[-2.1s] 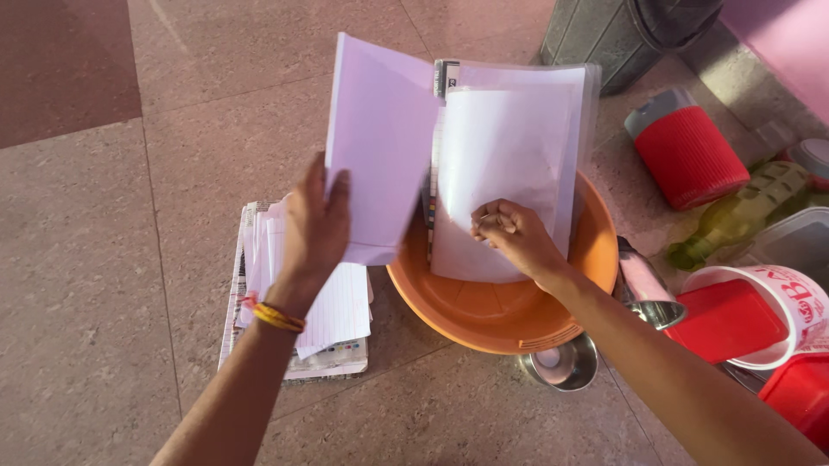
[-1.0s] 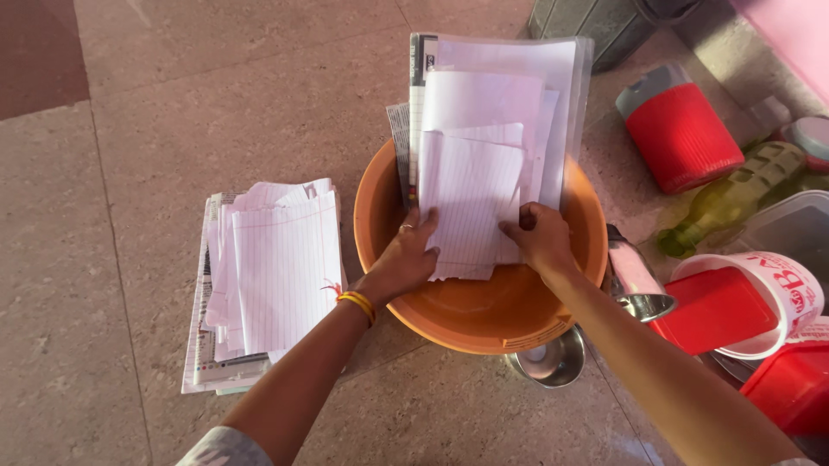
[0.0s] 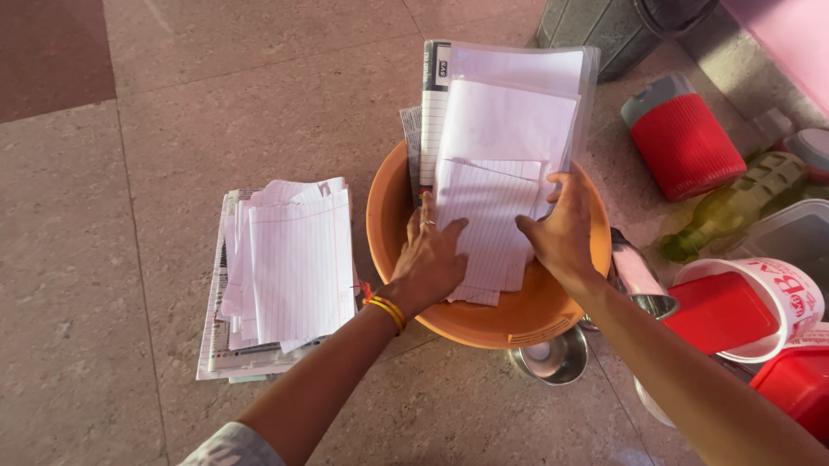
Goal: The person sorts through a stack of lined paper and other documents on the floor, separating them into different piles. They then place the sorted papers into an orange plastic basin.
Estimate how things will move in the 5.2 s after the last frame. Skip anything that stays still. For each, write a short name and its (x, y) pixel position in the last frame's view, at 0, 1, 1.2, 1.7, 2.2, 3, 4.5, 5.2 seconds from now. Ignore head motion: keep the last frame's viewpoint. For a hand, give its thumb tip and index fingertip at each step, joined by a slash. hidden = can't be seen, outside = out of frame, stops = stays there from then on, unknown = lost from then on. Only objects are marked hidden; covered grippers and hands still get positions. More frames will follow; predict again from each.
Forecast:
folded lined paper sheet: (302, 267) (302, 267) (295, 267) (281, 233) (308, 183) (466, 216) (448, 232) (448, 232)
left hand: (464, 261)/(464, 219) (298, 283)/(264, 253) (292, 285)/(261, 253) (248, 250)/(252, 236) (270, 203)/(280, 192) (427, 244)/(398, 192) (299, 277)/(261, 249) (298, 289)/(253, 266)
right hand: (519, 222)/(552, 180) (325, 329)/(322, 285) (338, 329)/(349, 281) (334, 323)/(343, 268) (400, 233)/(403, 226) (504, 238)/(517, 224) (328, 322)/(329, 293) (332, 301)/(331, 284)

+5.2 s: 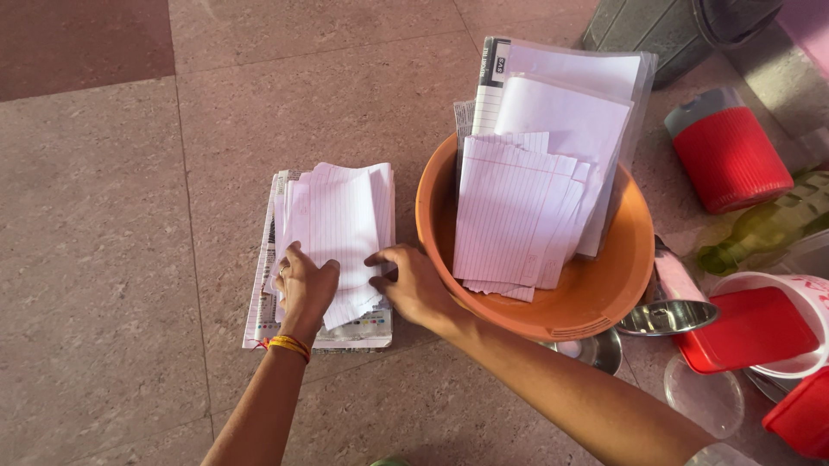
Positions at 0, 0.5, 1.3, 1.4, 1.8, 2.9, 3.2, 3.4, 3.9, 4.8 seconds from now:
folded lined paper sheet: (339, 241) (346, 221) (363, 165) (373, 166) (430, 150) (523, 191) (521, 203) (519, 205) (504, 200) (504, 200)
left hand: (335, 268)/(292, 244) (327, 251)/(293, 239) (339, 225)/(334, 216) (344, 222)/(340, 212) (388, 209)/(386, 194) (470, 218)/(462, 208) (467, 227)/(465, 213) (464, 233)/(462, 222) (420, 231)/(404, 188) (304, 254)/(271, 225)
right hand: (372, 282)/(370, 266) (392, 259)/(375, 237) (424, 213)/(434, 188) (434, 205)/(450, 171) (489, 181)/(487, 182) (554, 224)/(557, 219) (547, 237)/(551, 231) (546, 242)/(551, 232) (534, 196)/(554, 174) (355, 230)/(363, 208)

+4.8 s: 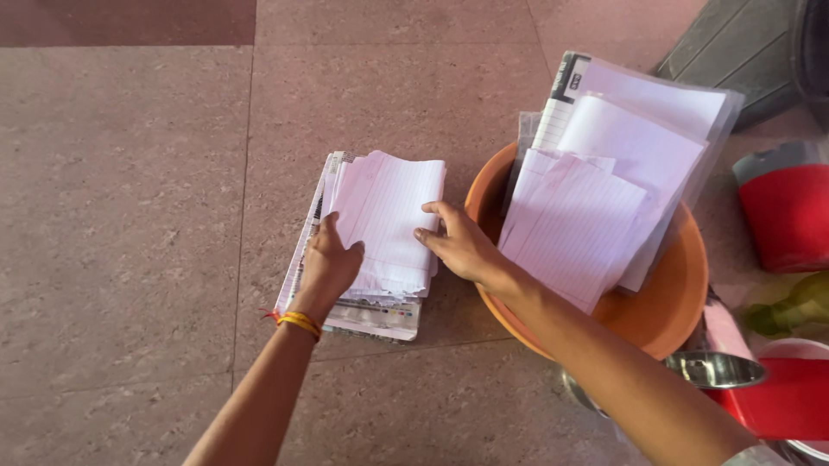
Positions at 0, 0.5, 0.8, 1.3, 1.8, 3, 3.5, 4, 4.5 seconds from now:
folded lined paper sheet: (387, 220) (391, 221) (390, 220) (395, 206) (465, 151) (571, 206) (578, 218) (583, 224) (583, 224)
left hand: (360, 247)/(332, 213) (365, 253)/(340, 221) (368, 254)/(349, 227) (361, 230)/(355, 226) (412, 198)/(426, 193) (521, 232)/(516, 188) (518, 231)/(519, 189) (396, 227)/(393, 185) (371, 246)/(340, 195)
right hand: (417, 231)/(426, 210) (433, 240)/(440, 219) (426, 244)/(430, 221) (436, 244)/(429, 230) (534, 213)/(548, 179) (595, 244)/(598, 240) (612, 247)/(625, 219) (491, 231)/(493, 206) (411, 257)/(426, 217)

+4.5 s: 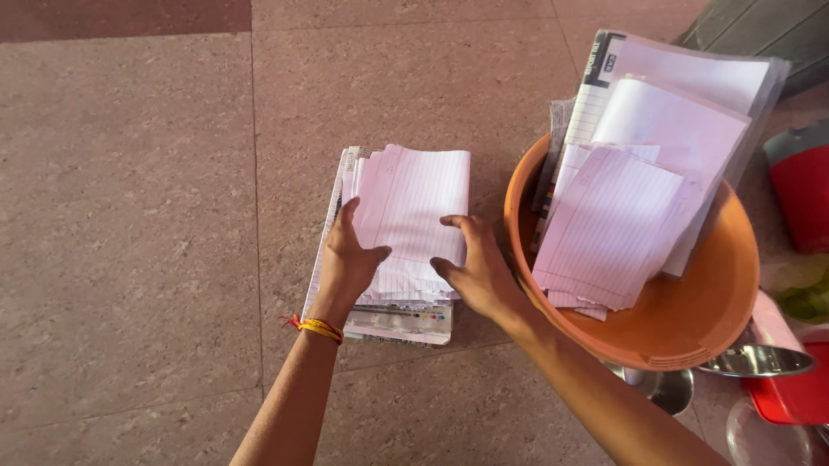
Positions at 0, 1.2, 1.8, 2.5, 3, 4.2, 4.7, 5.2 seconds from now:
folded lined paper sheet: (411, 220) (434, 189) (619, 148) (698, 195) (655, 216) (654, 225) stops
left hand: (389, 250)/(354, 198) (402, 219)/(362, 197) (525, 206)/(526, 190) (616, 224)/(606, 212) (596, 237)/(587, 223) (574, 251)/(544, 175) (454, 241)/(429, 182) (389, 252)/(352, 201)
right hand: (432, 263)/(447, 220) (494, 242)/(488, 229) (677, 215)/(675, 192) (728, 238)/(729, 226) (687, 251)/(693, 232) (692, 225)/(704, 205) (540, 238)/(542, 216) (458, 269)/(464, 236)

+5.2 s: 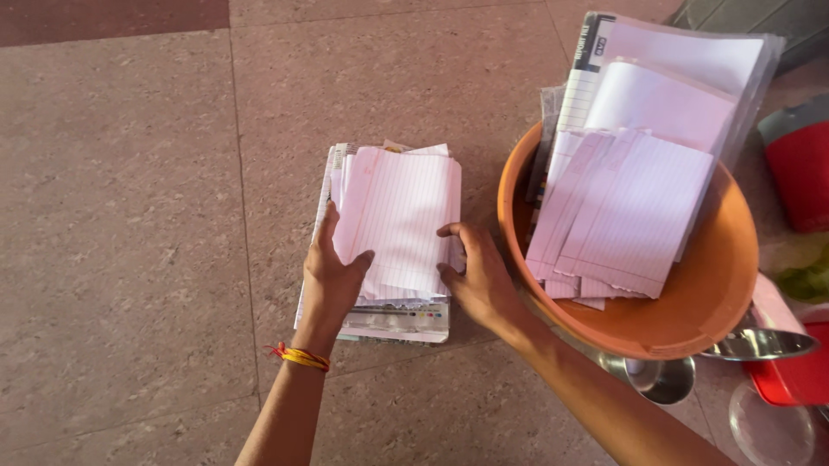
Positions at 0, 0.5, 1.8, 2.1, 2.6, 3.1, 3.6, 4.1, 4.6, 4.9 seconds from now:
folded lined paper sheet: (395, 221) (391, 227) (388, 222) (388, 206) (459, 167) (597, 138) (616, 163) (597, 182) (598, 190) (598, 195)
left hand: (368, 254)/(327, 205) (352, 261)/(329, 232) (359, 241)/(366, 245) (360, 238)/(361, 232) (407, 220)/(408, 204) (503, 213)/(489, 159) (538, 214)/(527, 159) (560, 223)/(533, 178) (568, 226)/(534, 187) (551, 220)/(532, 178)
right hand: (438, 269)/(443, 234) (432, 249)/(443, 229) (447, 253)/(442, 226) (451, 237)/(441, 225) (516, 220)/(509, 210) (631, 206)/(627, 192) (640, 216)/(634, 208) (617, 228)/(618, 215) (632, 232)/(653, 210) (638, 229)/(659, 207)

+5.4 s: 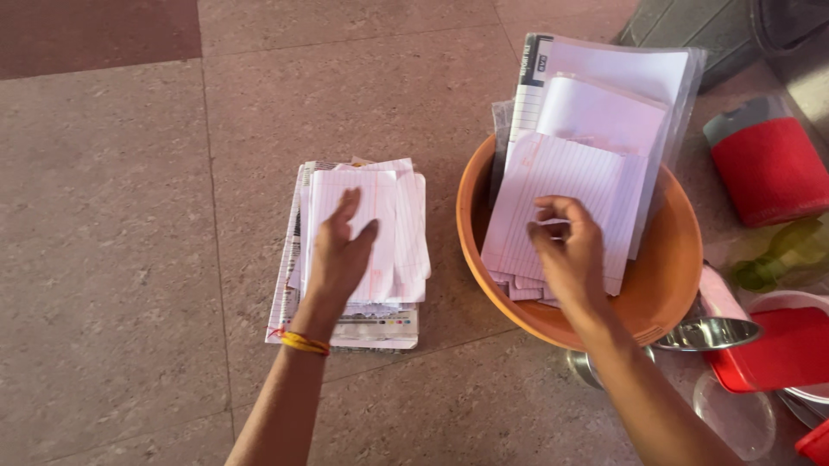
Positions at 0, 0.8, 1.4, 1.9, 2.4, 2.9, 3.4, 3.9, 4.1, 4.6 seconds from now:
folded lined paper sheet: (354, 237) (354, 237) (349, 238) (355, 232) (365, 175) (443, 170) (548, 173) (570, 185) (567, 197) (554, 202)
left hand: (374, 222)/(356, 189) (325, 256)/(310, 243) (330, 258)/(316, 237) (322, 262)/(317, 242) (308, 217)/(321, 199) (372, 222)/(382, 211) (461, 230)/(457, 197) (480, 256)/(478, 206) (474, 259)/(484, 217) (495, 252)/(483, 209)
right hand: (526, 228)/(532, 207) (397, 272)/(398, 249) (391, 285)/(389, 259) (393, 282)/(393, 255) (398, 248)/(425, 209) (471, 228)/(471, 215) (563, 221)/(568, 204) (589, 228)/(592, 213) (586, 229)/(589, 215) (581, 239)/(594, 225)

